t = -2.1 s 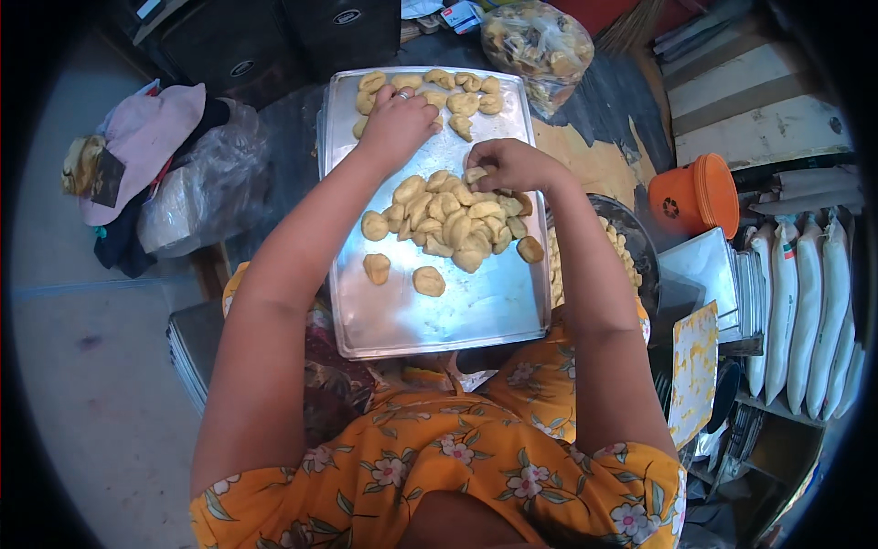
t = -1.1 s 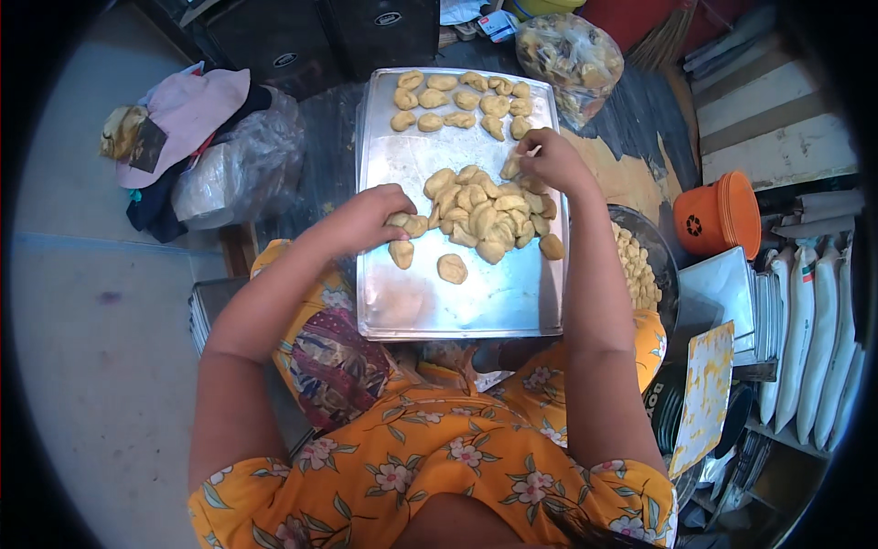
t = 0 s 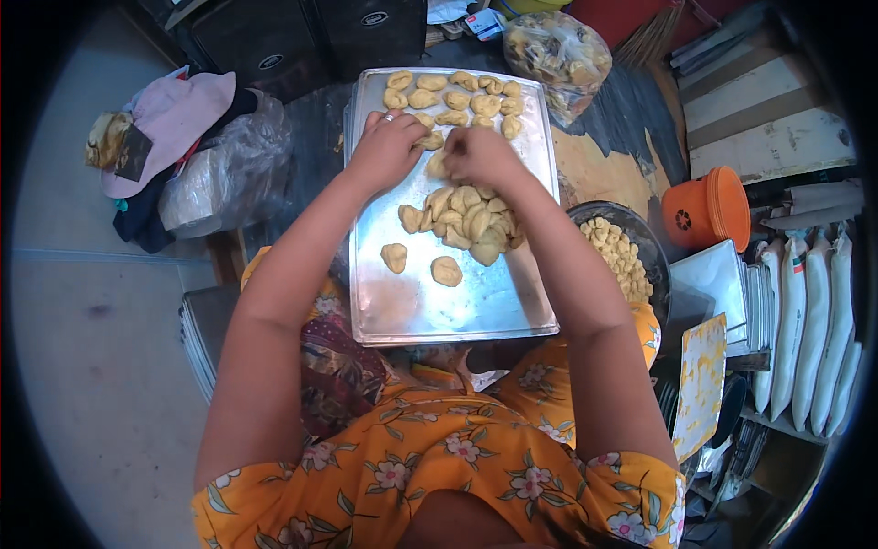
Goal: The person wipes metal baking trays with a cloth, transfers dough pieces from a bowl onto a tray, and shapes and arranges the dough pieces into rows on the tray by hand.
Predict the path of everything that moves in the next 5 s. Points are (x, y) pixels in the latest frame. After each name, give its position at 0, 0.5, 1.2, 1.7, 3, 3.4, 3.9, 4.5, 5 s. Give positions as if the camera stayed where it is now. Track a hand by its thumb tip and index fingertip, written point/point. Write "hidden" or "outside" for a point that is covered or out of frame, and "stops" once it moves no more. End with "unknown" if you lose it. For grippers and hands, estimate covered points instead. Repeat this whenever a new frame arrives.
yellow dough piece: hidden hidden (478, 179) (516, 147) stops
yellow dough piece: hidden hidden hidden hidden hidden hidden (509, 177) (525, 177) (546, 174)
left hand: (419, 150)/(424, 135) (442, 147)/(444, 131) (474, 154)/(477, 141) (482, 162)/(481, 147) (429, 168)/(435, 153) (437, 169)/(439, 157) (474, 180)/(477, 164) (486, 177)/(495, 162) (486, 170)/(488, 158)
right hand: (446, 166)/(449, 156) (480, 146)/(488, 132) (482, 182)/(482, 174) (516, 163)/(532, 149) (457, 167)/(465, 150) (449, 223)/(445, 207) (503, 181)/(503, 170) (532, 177)/(533, 163) (537, 176)/(542, 162)

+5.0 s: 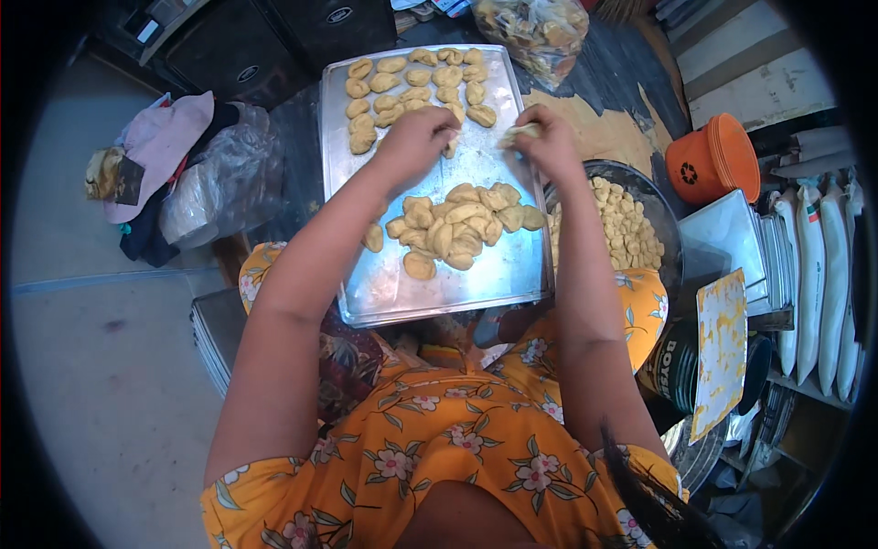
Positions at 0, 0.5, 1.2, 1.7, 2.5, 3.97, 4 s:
yellow dough piece: hidden hidden (380, 212) hidden hidden (358, 167) (358, 167)
yellow dough piece: (516, 135) (488, 136) (476, 138) stops
left hand: (456, 141)/(457, 129) (447, 149)/(458, 136) (381, 222)/(383, 202) (374, 171)/(378, 152) (420, 176)/(424, 157) (445, 156)/(439, 142) (440, 150)/(435, 136)
right hand: (512, 139)/(515, 125) (493, 141)/(499, 128) (457, 219)/(456, 203) (408, 165)/(415, 145) (455, 215)/(456, 202) (492, 164)/(489, 151) (494, 168)/(492, 153)

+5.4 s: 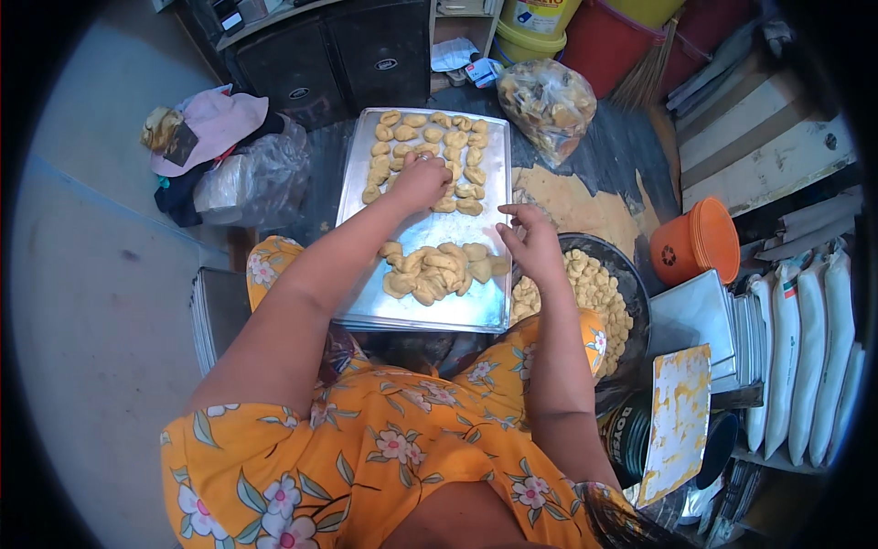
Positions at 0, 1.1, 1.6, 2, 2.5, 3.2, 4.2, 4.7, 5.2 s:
left hand: (444, 189)/(444, 184) (476, 164)/(478, 152) (471, 175)/(473, 173) (473, 177)/(472, 168) (468, 195)/(465, 185) (454, 176)/(444, 166) (462, 197)/(465, 186) (464, 209)/(467, 191) (458, 205)/(462, 185)
right hand: (501, 229)/(503, 213) (517, 216)/(520, 201) stops

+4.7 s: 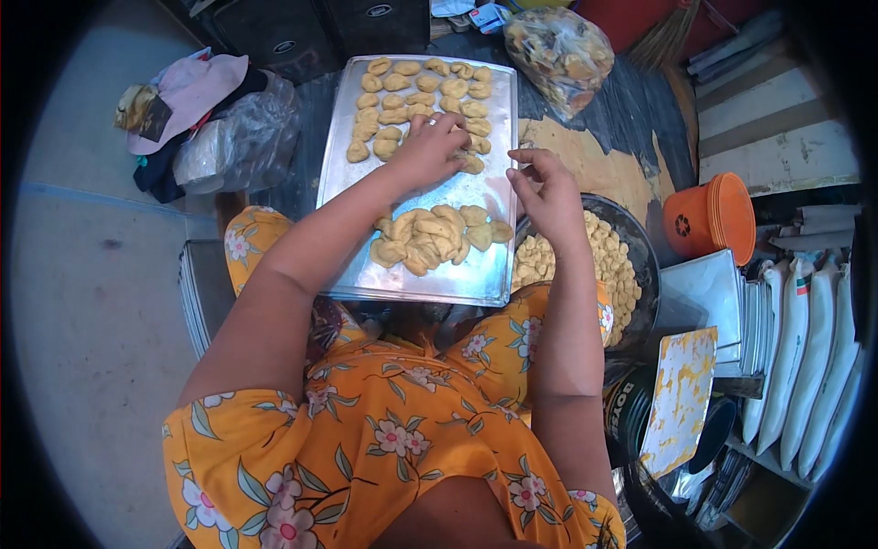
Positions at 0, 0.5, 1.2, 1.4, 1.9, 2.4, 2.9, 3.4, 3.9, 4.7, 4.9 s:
left hand: (462, 165)/(466, 145) (456, 160)/(460, 139) (388, 121)/(390, 107) (383, 120)/(383, 106) (366, 118)/(362, 111) (368, 136)/(361, 122) (352, 135)/(355, 125) (362, 100)/(360, 92) (369, 105)/(367, 91) (385, 122)/(387, 113) (385, 124)/(392, 114)

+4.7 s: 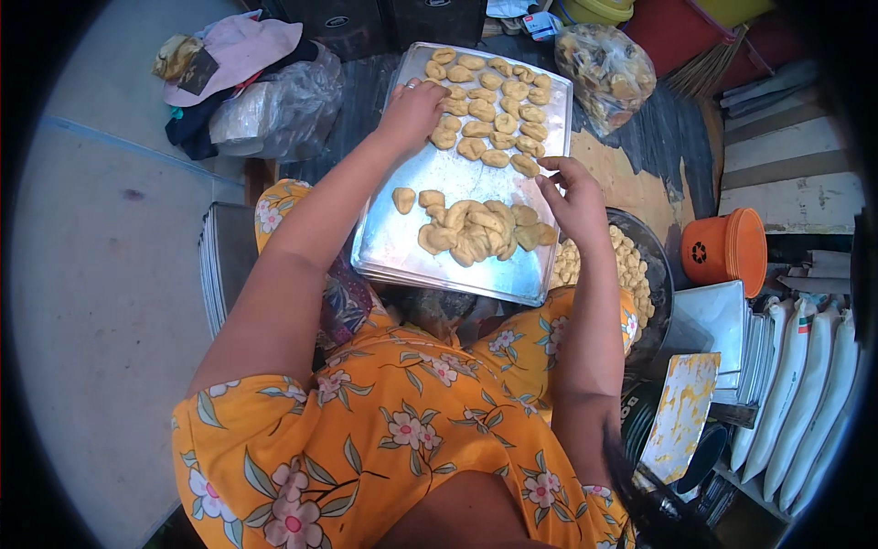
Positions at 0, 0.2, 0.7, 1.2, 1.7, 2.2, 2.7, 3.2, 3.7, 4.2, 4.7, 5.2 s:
yellow dough piece: (403, 200) (403, 200) (405, 198) (409, 148) stops
left hand: (442, 111)/(445, 103) (441, 114)/(448, 105) (412, 187)/(416, 167) (419, 155)/(411, 141) (435, 175)/(436, 161) (440, 172)/(448, 160) (467, 177)/(475, 164) (496, 196)/(501, 182) (497, 235)/(498, 226) (490, 245)/(493, 233) (448, 203)/(455, 188) (424, 178)/(425, 149)
right hand: (540, 180)/(543, 165) (541, 181)/(544, 165) (473, 210)/(474, 185) (441, 167)/(444, 152) (467, 172)/(473, 162) (440, 212)/(453, 194) (504, 190)/(508, 179) (526, 195)/(529, 181) (539, 198)/(534, 187) (512, 233)/(523, 219) (530, 197)/(541, 182) (491, 193)/(494, 173)

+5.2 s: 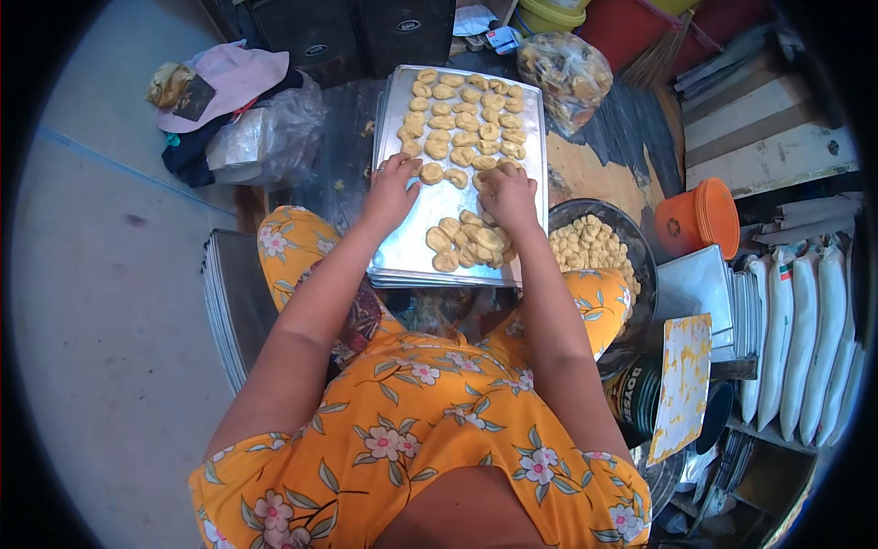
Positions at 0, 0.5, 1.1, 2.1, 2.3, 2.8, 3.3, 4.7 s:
left hand: (420, 188)/(418, 161) (412, 125)/(403, 111) (418, 141)/(405, 120) (422, 148)/(409, 129) (444, 185)/(445, 168) (447, 200)/(446, 184) (412, 205)/(416, 171) (435, 207)/(439, 192)
right hand: (482, 195)/(482, 177) (462, 195)/(459, 166) (522, 201)/(526, 182) (516, 134)/(525, 125) (503, 189)/(506, 177) (463, 217)/(462, 205) (442, 202)/(436, 187) (477, 200)/(482, 190)

